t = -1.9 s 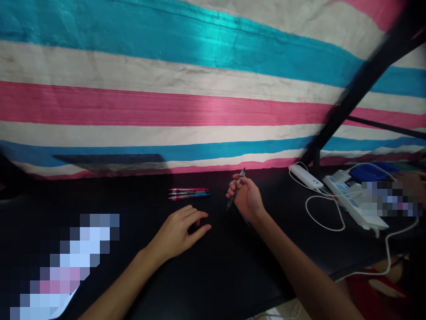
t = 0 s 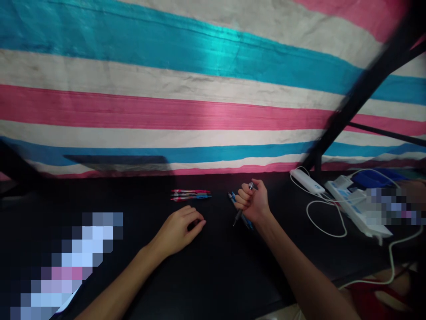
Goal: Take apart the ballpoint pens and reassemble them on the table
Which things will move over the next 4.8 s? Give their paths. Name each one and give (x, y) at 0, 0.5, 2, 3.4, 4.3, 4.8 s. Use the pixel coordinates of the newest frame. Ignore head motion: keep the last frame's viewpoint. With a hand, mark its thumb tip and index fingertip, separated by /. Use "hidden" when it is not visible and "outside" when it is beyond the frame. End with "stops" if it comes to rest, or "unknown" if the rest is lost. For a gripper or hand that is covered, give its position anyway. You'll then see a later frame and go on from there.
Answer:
clear pen with gray grip: (244, 204) (247, 193) hidden hidden (243, 206) (243, 206)
pen with blue grip and red top: (192, 197) (192, 197) (194, 190) (198, 196) (200, 209) (195, 217)
left hand: (204, 223)/(204, 225) (191, 211)/(196, 200) (190, 200)/(191, 198) (186, 202)/(187, 193) (188, 209)/(193, 206) (189, 209)/(184, 220)
right hand: (250, 180)/(254, 195) (242, 185)/(240, 180) (230, 191)/(228, 189) (218, 200)/(218, 195) (208, 209)/(207, 221) (204, 218)/(206, 230)

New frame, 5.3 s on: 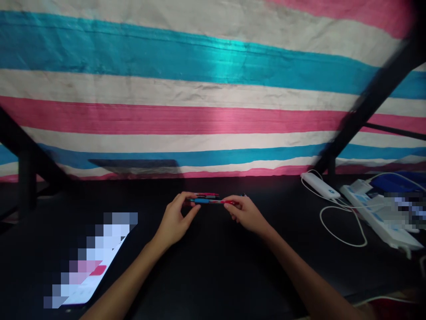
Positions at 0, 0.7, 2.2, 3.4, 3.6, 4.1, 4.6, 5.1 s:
pen with blue grip and red top: (212, 202) (212, 203) (213, 204) (203, 195) (203, 195) (203, 195) (213, 202) (214, 208)
left hand: (198, 205)/(198, 197) (192, 199)/(191, 213) (199, 204)/(198, 201) (190, 197)/(188, 193) (190, 197)/(188, 193) (191, 197)/(189, 193) (199, 204)/(197, 200) (204, 211)/(201, 206)
right hand: (225, 206)/(221, 205) (227, 206)/(222, 200) (226, 202)/(225, 206) (236, 199)/(239, 187) (237, 199)/(240, 184) (237, 199)/(241, 181) (228, 207)/(232, 191) (227, 202)/(224, 205)

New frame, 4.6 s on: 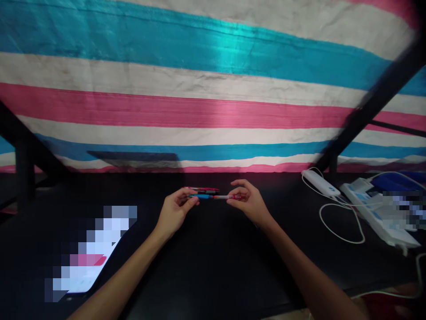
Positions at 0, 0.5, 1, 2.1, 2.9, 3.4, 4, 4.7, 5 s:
pen with blue grip and red top: (213, 196) (214, 203) (213, 199) (212, 197) (212, 201) (216, 198) (222, 198) (251, 209) (250, 211)
left hand: (199, 198)/(197, 194) (204, 205)/(201, 201) (201, 201)/(198, 197) (200, 200)/(197, 196) (200, 203)/(197, 200) (202, 202)/(204, 213) (208, 211)/(210, 211) (216, 219)/(214, 219) (214, 217)/(213, 220)
right hand: (228, 201)/(232, 186) (227, 197)/(224, 200) (230, 193)/(228, 207) (230, 193)/(229, 207) (229, 198)/(234, 206) (235, 191)/(232, 190) (238, 186)/(234, 184) (258, 180)/(261, 194) (254, 182)/(259, 195)

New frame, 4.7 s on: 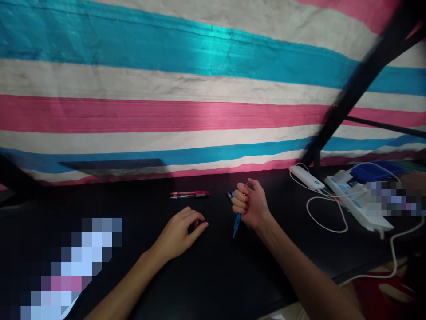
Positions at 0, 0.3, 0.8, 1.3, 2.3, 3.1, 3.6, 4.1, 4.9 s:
pen with blue grip and red top: (240, 210) (240, 212) (240, 213) (242, 212) hidden (244, 203) hidden hidden (235, 202)
gray and black pen: (190, 196) (190, 196) (190, 196) (190, 196) (190, 196) (189, 203) (197, 202) (199, 194) (198, 196)
left hand: (206, 224)/(205, 224) (204, 222)/(204, 224) (203, 222)/(203, 225) (203, 221)/(203, 225) (184, 208)/(185, 198) (182, 208)/(186, 207) (189, 208)/(194, 204) (189, 207)/(193, 204) (202, 220)/(202, 216)

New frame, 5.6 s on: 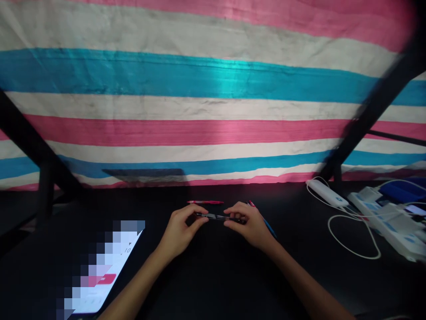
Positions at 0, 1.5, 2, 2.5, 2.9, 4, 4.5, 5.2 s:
gray and black pen: (220, 217) (219, 220) (213, 226) (213, 225) (218, 210) stops
left hand: (207, 218)/(208, 215) (205, 218)/(204, 217) (200, 216)/(194, 227) (201, 218)/(195, 227) (203, 215)/(204, 208) (197, 206)/(196, 218) (204, 213)/(201, 208) (205, 213)/(204, 216)
right hand: (226, 222)/(224, 215) (229, 217)/(229, 229) (223, 226)/(225, 237) (223, 227)/(222, 230) (233, 211)/(231, 213) (232, 214)/(228, 210) stops

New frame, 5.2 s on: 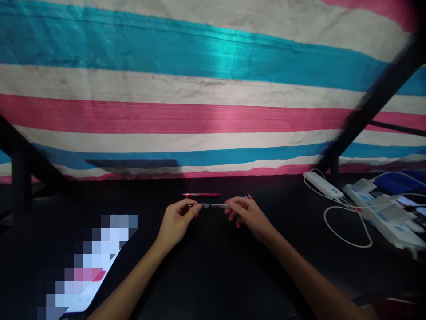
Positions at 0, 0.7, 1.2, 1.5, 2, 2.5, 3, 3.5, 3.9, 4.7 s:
gray and black pen: (213, 205) (215, 205) (210, 199) (204, 198) (206, 198) (213, 203) (216, 209) stops
left hand: (201, 206)/(200, 209) (202, 204)/(201, 213) (196, 200)/(197, 203) (192, 199)/(193, 200) (193, 199)/(193, 202) (201, 205)/(201, 205) (206, 212)/(205, 207) (204, 210)/(203, 205) stops
right hand: (229, 206)/(225, 203) (230, 208)/(232, 204) (239, 198)/(239, 193) (247, 192)/(247, 188) (242, 196)/(241, 192) (234, 203)/(232, 198) (229, 203)/(231, 217) (233, 204)/(232, 200) (231, 203)/(231, 213) (230, 203)/(230, 212)

